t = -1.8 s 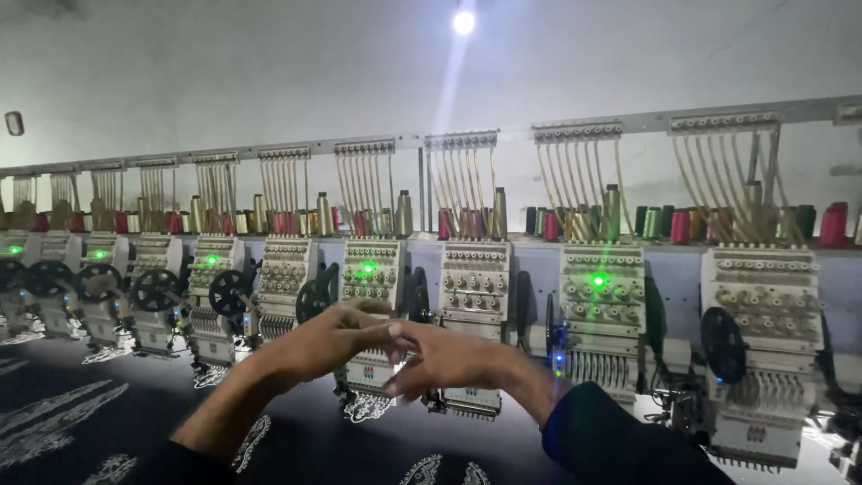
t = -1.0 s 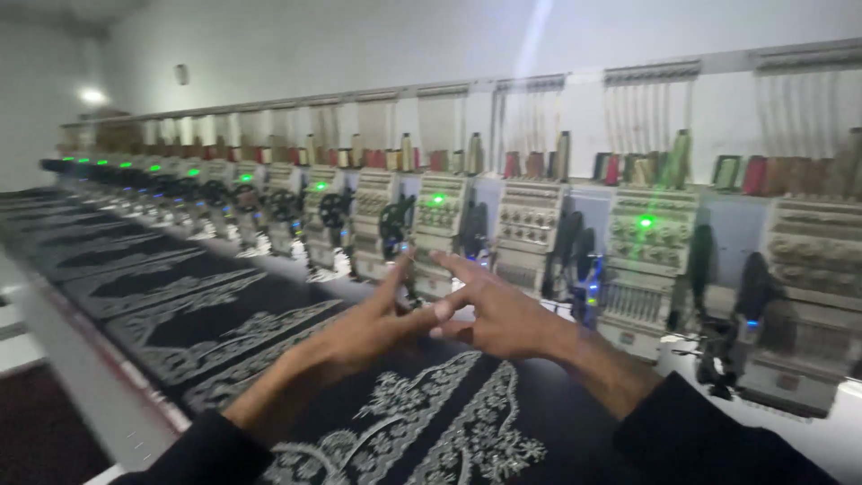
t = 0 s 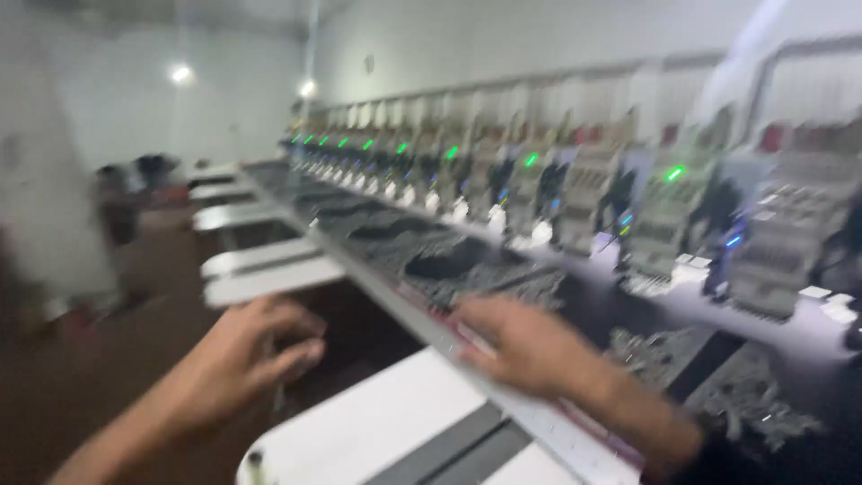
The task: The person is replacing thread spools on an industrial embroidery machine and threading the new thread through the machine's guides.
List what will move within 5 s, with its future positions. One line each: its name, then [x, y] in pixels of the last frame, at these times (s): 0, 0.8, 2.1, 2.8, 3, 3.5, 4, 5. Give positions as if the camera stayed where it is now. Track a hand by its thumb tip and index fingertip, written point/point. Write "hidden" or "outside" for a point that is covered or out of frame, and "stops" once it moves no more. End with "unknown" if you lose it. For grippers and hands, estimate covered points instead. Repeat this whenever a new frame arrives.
left hand: [319, 356]/[327, 336] [351, 350]/[363, 311] [435, 346]/[482, 320] [434, 360]/[494, 351] [423, 360]/[487, 352] [433, 357]/[491, 346] [466, 330]/[520, 318] [501, 332]/[586, 292]
right hand: [455, 359]/[448, 325] [483, 373]/[495, 321] [479, 474]/[538, 368] outside/[421, 432] outside/[387, 427] outside/[420, 423] [431, 460]/[495, 390] [423, 391]/[509, 367]

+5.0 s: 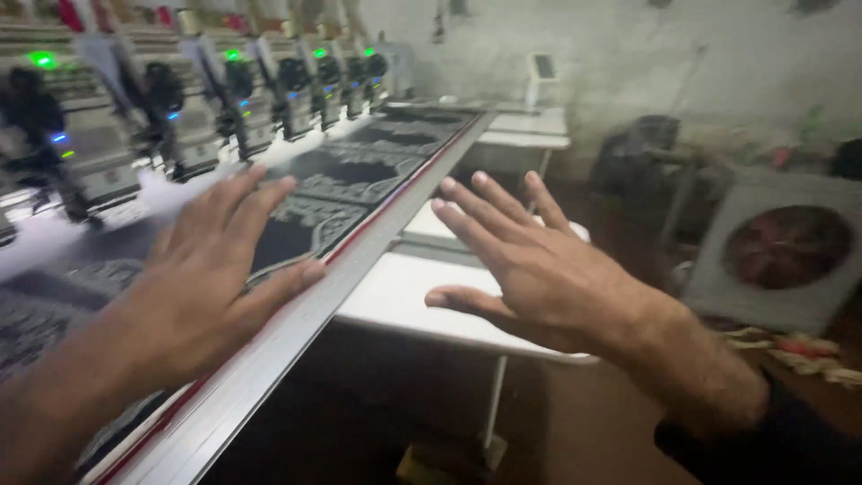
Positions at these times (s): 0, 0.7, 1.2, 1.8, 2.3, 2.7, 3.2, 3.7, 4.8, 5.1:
left hand: [314, 269]/[290, 184] [403, 242]/[382, 165] [439, 239]/[423, 166] [416, 230]/[397, 165] [442, 250]/[423, 192] [454, 235]/[423, 176] [443, 272]/[403, 199] [301, 333]/[236, 261] outside outside
right hand: [427, 308]/[431, 204] [500, 306]/[501, 209] [504, 314]/[512, 227] [530, 285]/[534, 200] [532, 276]/[521, 212] [551, 254]/[525, 190] [541, 282]/[507, 224] [452, 289]/[419, 233] [136, 310]/[107, 302] [98, 293]/[78, 288]

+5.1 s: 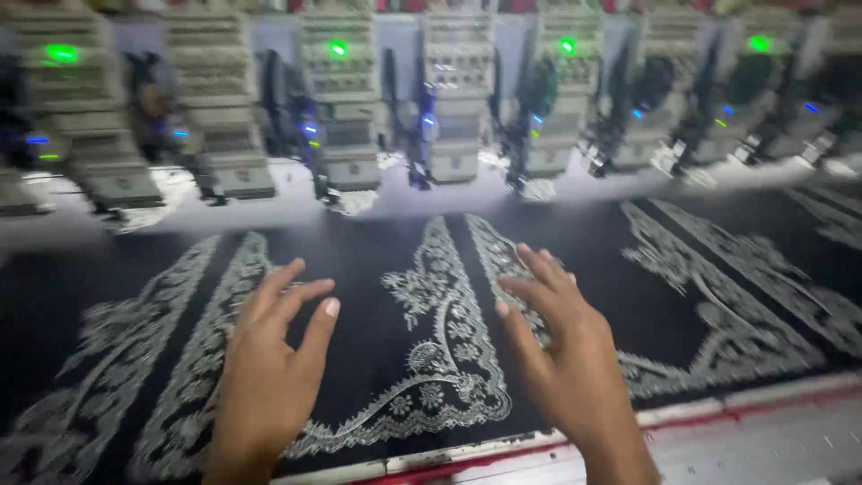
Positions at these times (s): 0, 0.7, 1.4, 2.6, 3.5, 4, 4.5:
left hand: [328, 307]/[332, 291] [477, 303]/[497, 300] [531, 400]/[530, 319] unknown
right hand: [505, 310]/[496, 288] [570, 365]/[576, 349] outside/[686, 436] unknown

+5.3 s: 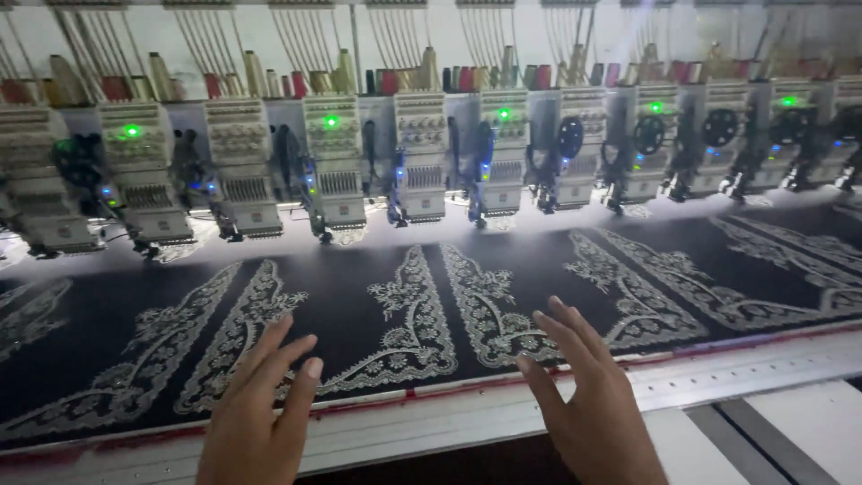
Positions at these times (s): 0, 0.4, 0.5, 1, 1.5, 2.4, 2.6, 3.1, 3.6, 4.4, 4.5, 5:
left hand: [320, 364]/[320, 336] [338, 425]/[337, 398] [349, 437]/[349, 410] [409, 398]/[401, 379] [442, 391]/[420, 377] [453, 351]/[437, 335] [434, 347]/[420, 340] [399, 346]/[401, 351] [407, 339]/[400, 350] [400, 338]/[400, 347] [399, 339]/[397, 346] [399, 337]/[404, 342]
right hand: [524, 366]/[532, 319] [545, 426]/[560, 383] [543, 436]/[557, 395] [507, 370]/[508, 354] [493, 338]/[483, 335] [483, 342]/[478, 343] [485, 341]/[476, 343] [480, 350]/[477, 349] [502, 342]/[502, 347] [501, 334]/[503, 340] [504, 333]/[507, 336] [494, 333]/[500, 331]

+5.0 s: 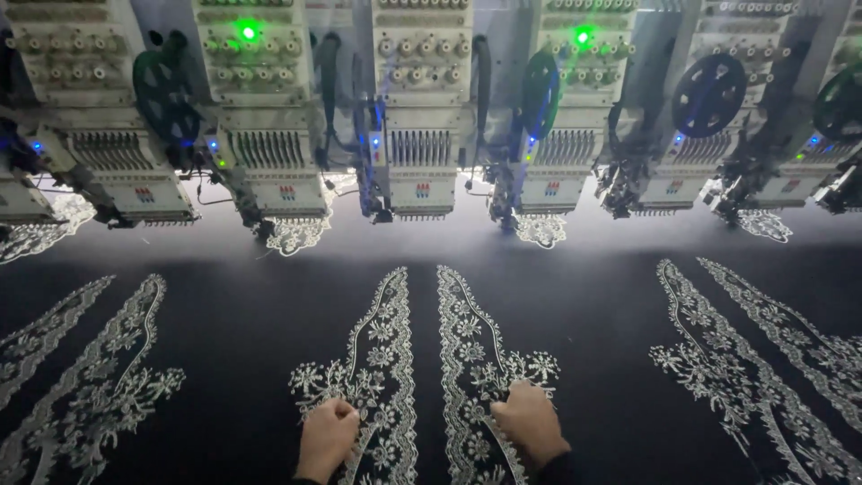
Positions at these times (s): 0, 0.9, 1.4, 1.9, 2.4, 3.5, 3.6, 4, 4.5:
left hand: [354, 414]/[362, 422] [344, 434]/[358, 439] [457, 432]/[473, 434] outside unknown
right hand: [504, 408]/[514, 411] [509, 436]/[501, 439] [475, 434]/[460, 436] outside unknown

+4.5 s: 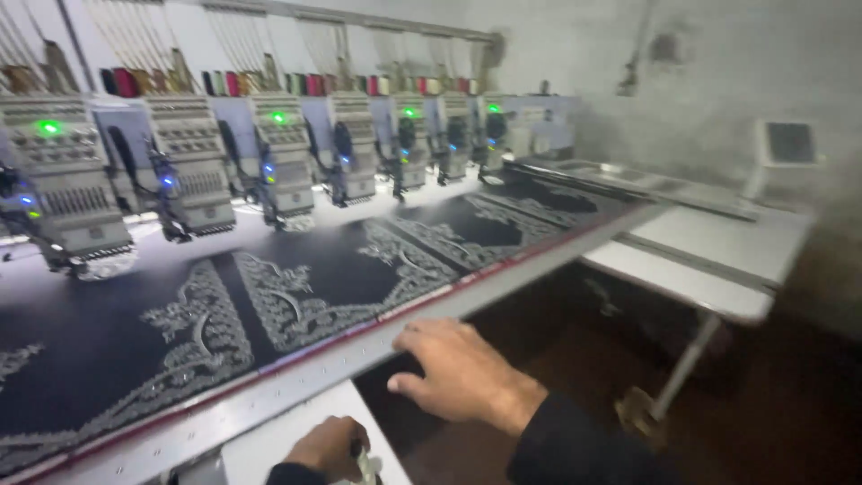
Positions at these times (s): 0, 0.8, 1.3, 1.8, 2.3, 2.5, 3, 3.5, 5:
cream thread spool with black ends: [365, 463] [365, 165] [279, 147] [276, 134] [324, 126] [366, 105] [138, 79] outside outside
left hand: [356, 470]/[366, 445] [288, 221]/[291, 245] [275, 177]/[260, 176] [259, 142]/[259, 157] [310, 143]/[309, 154] [358, 136]/[353, 144] [237, 106]/[249, 105] outside outside
right hand: [393, 384]/[395, 345] [334, 166]/[322, 195] [310, 184]/[319, 191] [352, 183]/[357, 192] [403, 163]/[402, 168] [433, 161]/[434, 166] [302, 179]/[316, 180] outside outside

